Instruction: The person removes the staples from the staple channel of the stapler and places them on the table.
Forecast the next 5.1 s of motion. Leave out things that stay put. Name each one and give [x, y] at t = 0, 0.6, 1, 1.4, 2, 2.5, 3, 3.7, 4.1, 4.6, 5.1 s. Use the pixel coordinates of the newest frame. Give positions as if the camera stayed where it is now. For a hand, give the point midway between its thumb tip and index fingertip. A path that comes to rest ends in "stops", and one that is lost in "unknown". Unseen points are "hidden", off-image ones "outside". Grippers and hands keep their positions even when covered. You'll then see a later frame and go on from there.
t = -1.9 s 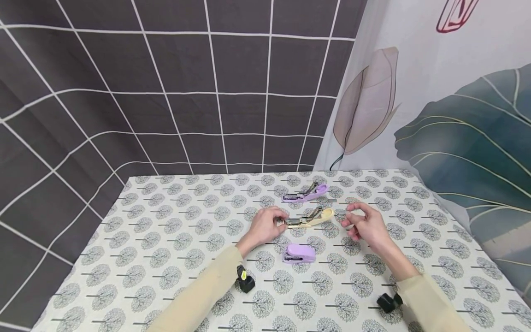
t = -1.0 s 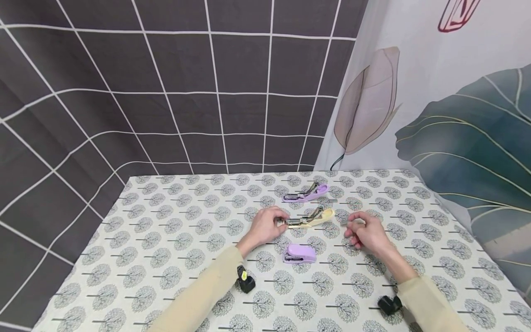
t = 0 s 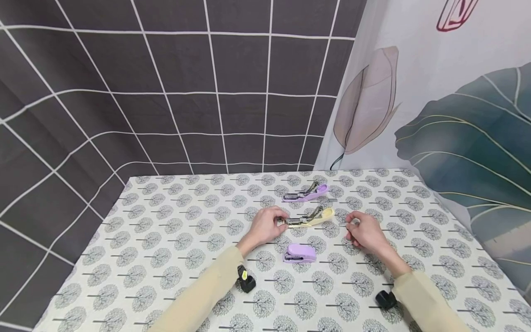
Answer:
left hand: [291, 223] [292, 223] [292, 223] [292, 223] [283, 222] [288, 253] [295, 256] stops
right hand: [350, 226] [351, 226] [351, 224] [350, 222] [318, 240] [298, 250] [297, 253] [298, 252] [312, 251] [318, 251] [326, 250]

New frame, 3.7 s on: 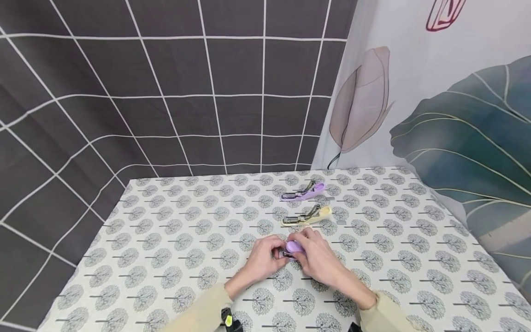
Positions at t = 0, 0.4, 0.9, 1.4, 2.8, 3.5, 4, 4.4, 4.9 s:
purple mini stapler: [295, 249] [299, 250] [300, 250] [302, 251] [306, 251] [301, 252] [307, 248] stops
right hand: [296, 250] [310, 248] [316, 249] [323, 247] [337, 240] [305, 253] [298, 257] stops

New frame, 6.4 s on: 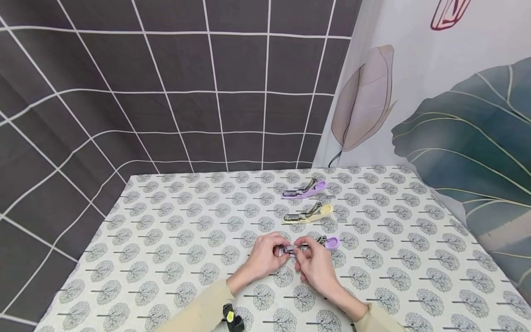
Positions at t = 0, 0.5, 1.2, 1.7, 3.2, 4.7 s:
silver strip of staples: [290, 248] [298, 247] [310, 242] [324, 235] [352, 243] [348, 251]
right hand: [297, 252] [303, 249] [317, 245] [332, 240] [360, 246] [357, 256]

